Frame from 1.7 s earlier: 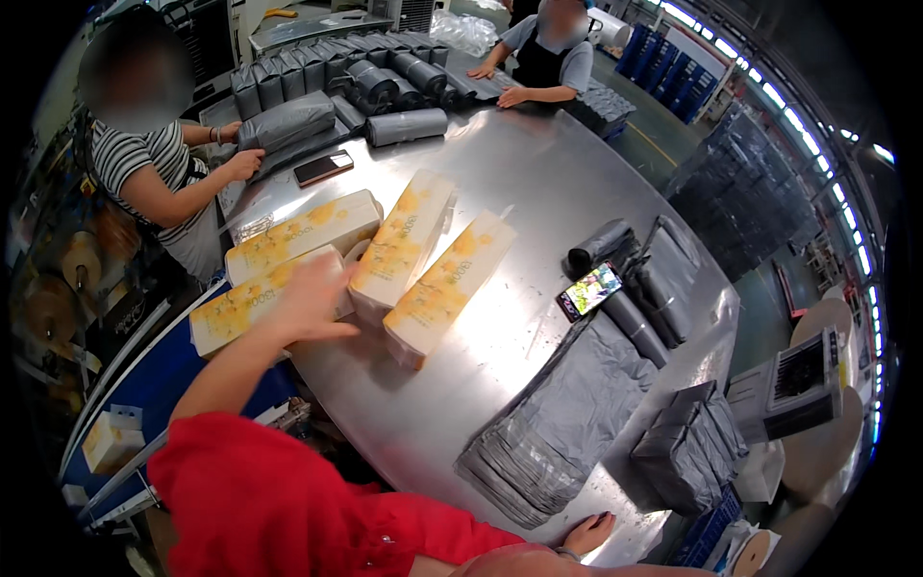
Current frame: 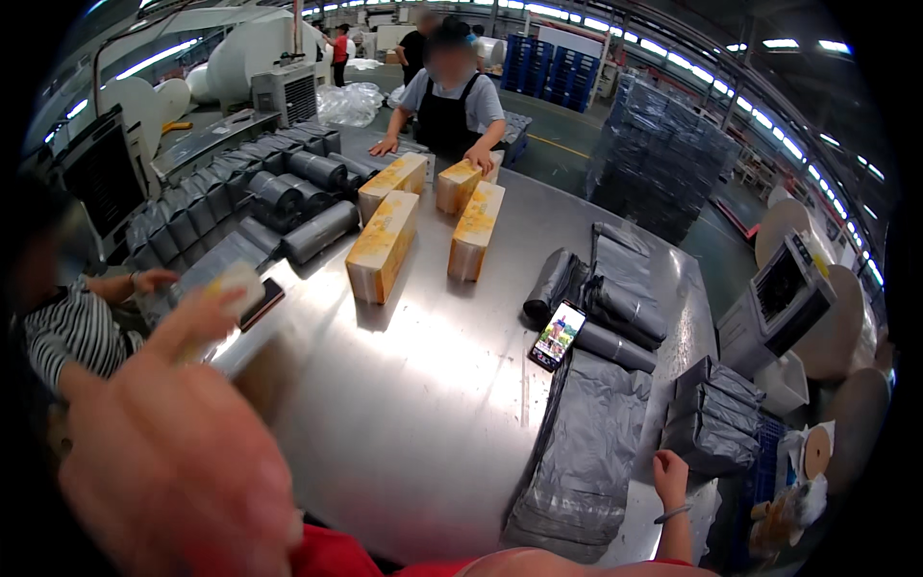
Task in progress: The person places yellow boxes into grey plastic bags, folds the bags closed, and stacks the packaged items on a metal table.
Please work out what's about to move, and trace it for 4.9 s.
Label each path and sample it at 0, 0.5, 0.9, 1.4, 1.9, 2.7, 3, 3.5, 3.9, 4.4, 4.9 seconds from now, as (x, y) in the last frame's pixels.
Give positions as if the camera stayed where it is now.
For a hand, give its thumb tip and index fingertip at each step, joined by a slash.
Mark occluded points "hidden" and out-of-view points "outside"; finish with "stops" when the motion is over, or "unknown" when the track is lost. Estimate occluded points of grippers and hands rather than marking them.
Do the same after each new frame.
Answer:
yellow floral box: hidden hidden (211, 512) (258, 454) (327, 395) (399, 392) (405, 395) (404, 396) (409, 394) (394, 390) (528, 510)
right hand: (655, 463)/(656, 459) (653, 514)/(653, 510) (659, 531)/(669, 525) (661, 544)/(672, 539) (658, 546)/(672, 541) (671, 539)/(683, 535) (670, 543)/(681, 539) (671, 544)/(684, 539) (670, 544)/(686, 538) (659, 547)/(673, 542) (656, 484)/(653, 473)

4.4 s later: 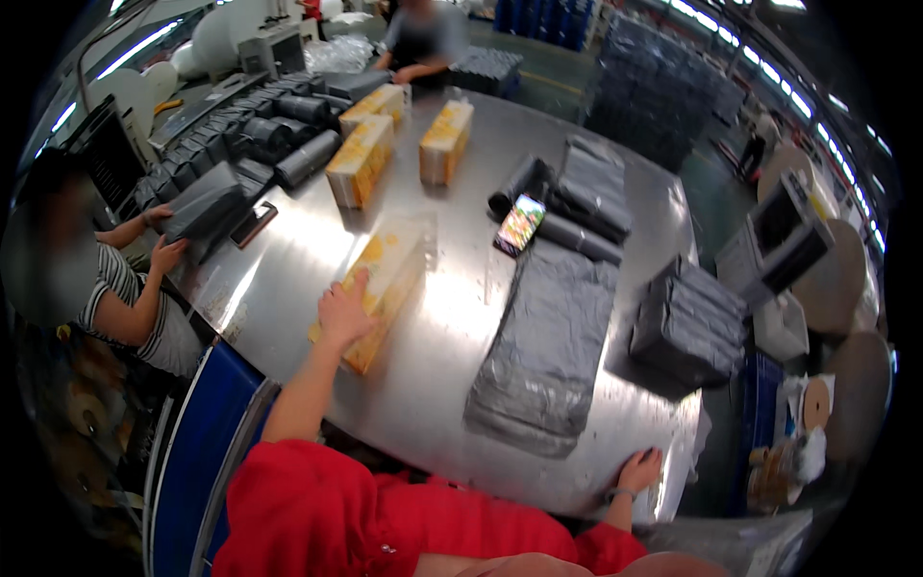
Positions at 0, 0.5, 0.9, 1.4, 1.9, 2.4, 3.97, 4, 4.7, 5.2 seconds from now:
yellow floral box: (372, 293) (505, 407) (517, 446) (530, 435) (511, 464) hidden hidden hidden hidden hidden
grey plastic bag: hidden (570, 308) (554, 308) (571, 324) (543, 384) (551, 352) (554, 353) (553, 353) (552, 337) (564, 325)
left hand: (376, 319)/(363, 271) (492, 425)/(495, 410) (513, 359)/(513, 356) (518, 388)/(519, 380) (465, 473)/(466, 465) (518, 468)/(505, 460) (445, 470)/(444, 466) (423, 472)/(423, 467) (471, 423)/(484, 422) (504, 396)/(505, 394)
right hand: (641, 454)/(656, 450) (619, 365)/(616, 355) (579, 393)/(582, 384) (584, 407)/(590, 402) (557, 470)/(561, 470) (555, 459)/(556, 459) (559, 459)/(555, 455) (561, 460)/(558, 457) (573, 447)/(557, 440) (601, 410)/(596, 415)

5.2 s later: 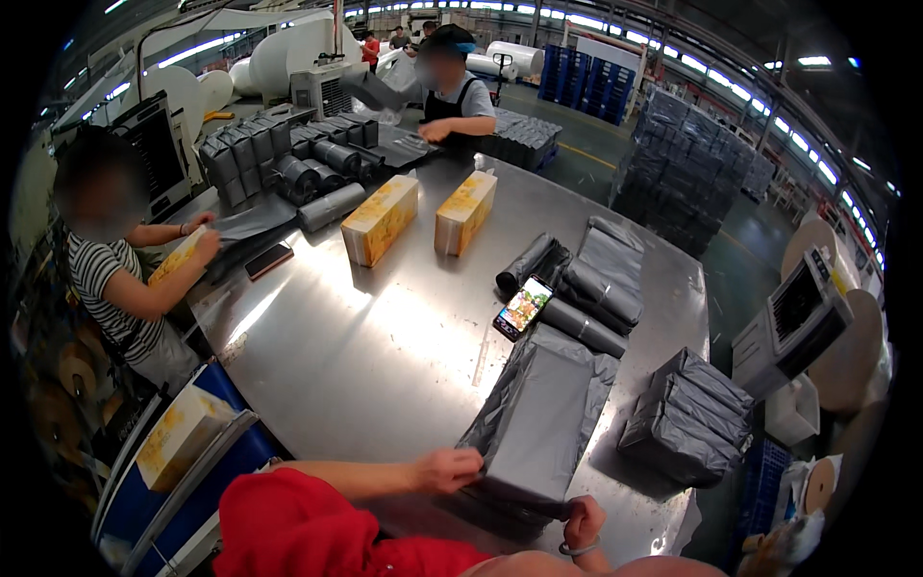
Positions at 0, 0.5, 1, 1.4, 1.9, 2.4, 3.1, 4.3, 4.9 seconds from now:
yellow floral box: (185, 437) (185, 437) (185, 437) (185, 437) (185, 437) (342, 342) (476, 453) (460, 542) hidden
grey plastic bag: (541, 418) (550, 404) (537, 405) (610, 412) (685, 452) (692, 438) stops
grey plastic bag: hidden hidden hidden hidden (530, 424) (530, 424) (530, 424) (512, 465) (518, 457)
left hand: (472, 476)/(473, 474) (496, 439)/(491, 445) (485, 425)/(484, 418) (569, 487)/(560, 439) (359, 382)/(349, 342) (350, 364)/(345, 313) (448, 455)/(454, 409) (417, 528)/(413, 521) (494, 558)/(496, 551)
right hand: (573, 503)/(567, 508) (599, 458)/(584, 456) (562, 455)/(574, 467) (610, 470)/(611, 451) (710, 472)/(726, 443) (528, 484)/(544, 464) (594, 450)/(598, 435) (511, 558)/(513, 559) (519, 558)/(516, 546)

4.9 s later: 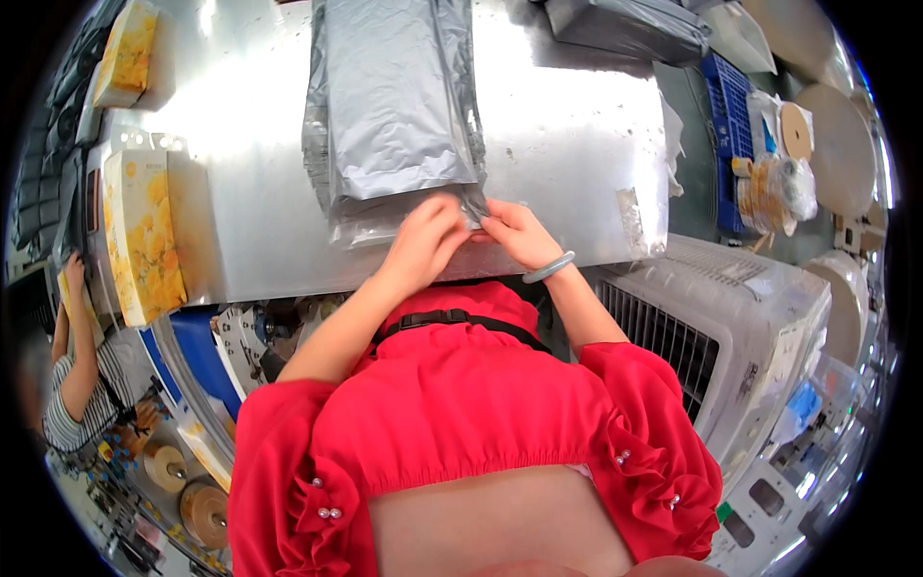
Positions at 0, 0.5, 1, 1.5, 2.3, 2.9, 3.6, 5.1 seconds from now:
yellow floral box: (143, 235) (143, 235) (143, 235) (143, 235) (297, 103) (395, 202) hidden hidden
grey plastic bag: (397, 101) (388, 77) (401, 42) (544, 66) outside stops
grey plastic bag: hidden hidden hidden (383, 25) (383, 25) (377, 28) (393, 75) (394, 25)
left hand: (452, 240)/(448, 230) (337, 221)/(352, 210) (347, 109)/(336, 109) (453, 165)/(437, 112) (265, 144)/(260, 116) (337, 105)/(331, 105) (363, 225)/(342, 237) (347, 82)/(333, 55)
right hand: (482, 225)/(470, 210) (489, 190)/(466, 184) (466, 100)/(475, 111) (628, 119)/(610, 55) outside (460, 112)/(464, 101) (476, 198)/(482, 207) (446, 47)/(446, 44)

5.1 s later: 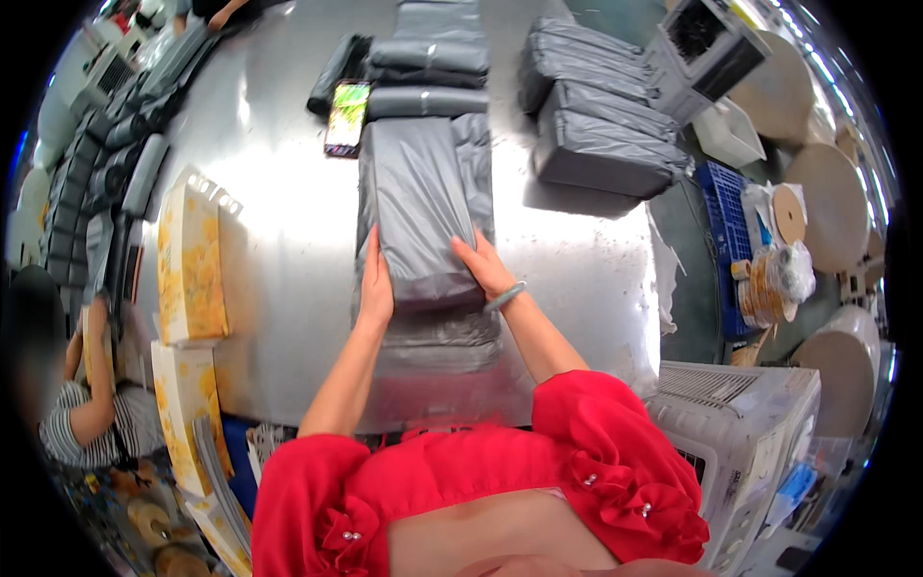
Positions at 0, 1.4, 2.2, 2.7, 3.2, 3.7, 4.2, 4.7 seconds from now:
yellow floral box: (192, 263) (429, 364) (439, 430) hidden hidden hidden hidden hidden
yellow floral box: (189, 413) (189, 413) (189, 413) (189, 413) (189, 413) (189, 413) (189, 413) (194, 308)
grey plastic bag: (423, 213) (601, 200) stops
grey plastic bag: hidden (416, 196) (435, 324) (417, 258) (416, 269) (414, 228) (431, 216) (603, 202)
left hand: (384, 265)/(372, 237) (388, 290)/(389, 282) (389, 397)/(387, 388) (465, 384)/(458, 375) (343, 449)/(349, 431) (366, 295)/(365, 309) (405, 286)/(397, 254) (259, 293)/(227, 261)
right hand: (466, 239)/(466, 226) (505, 287)/(504, 265) (489, 398)/(492, 393) (486, 376)/(485, 371) (507, 375)/(486, 357) (478, 273)/(486, 295) (484, 249)/(478, 231) (648, 230)/(666, 195)

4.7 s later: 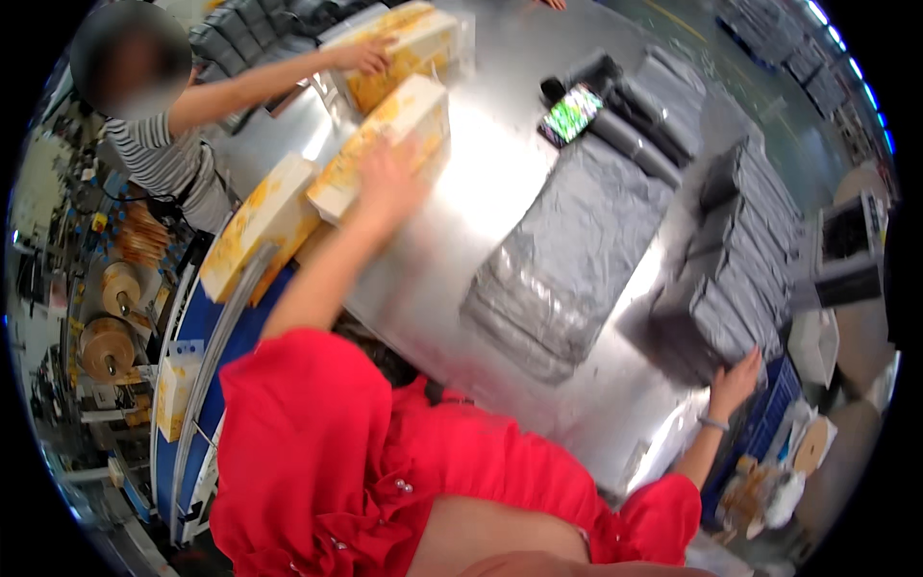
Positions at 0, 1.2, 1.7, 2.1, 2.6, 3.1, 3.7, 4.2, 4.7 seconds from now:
yellow floral box: (378, 147) (516, 350) hidden hidden hidden hidden hidden hidden hidden
yellow floral box: (260, 228) (260, 228) (260, 228) (260, 228) (260, 228) (260, 228) (260, 228) (260, 228) (499, 140)
grey plastic bag: (711, 322) (707, 344) stops
grey plastic bag: (574, 248) (599, 229) (565, 254) (571, 252) (567, 254) (583, 248) (593, 230) (686, 375) (686, 373)
left hand: (423, 185)/(418, 140) (528, 263)/(529, 254) (463, 331)/(446, 325) (546, 348)/(551, 338) (431, 384)/(435, 379) (488, 312)/(491, 307) (550, 244)/(539, 222) (514, 247)/(518, 203) (474, 135)/(475, 130)
right hand: (726, 367)/(756, 349) (590, 318)/(595, 313) (553, 386)/(556, 382) (555, 369)/(558, 373) (554, 393)/(554, 380) (583, 354)/(582, 351) (601, 273)/(613, 267) (712, 414)/(738, 376) (625, 335)/(637, 314)

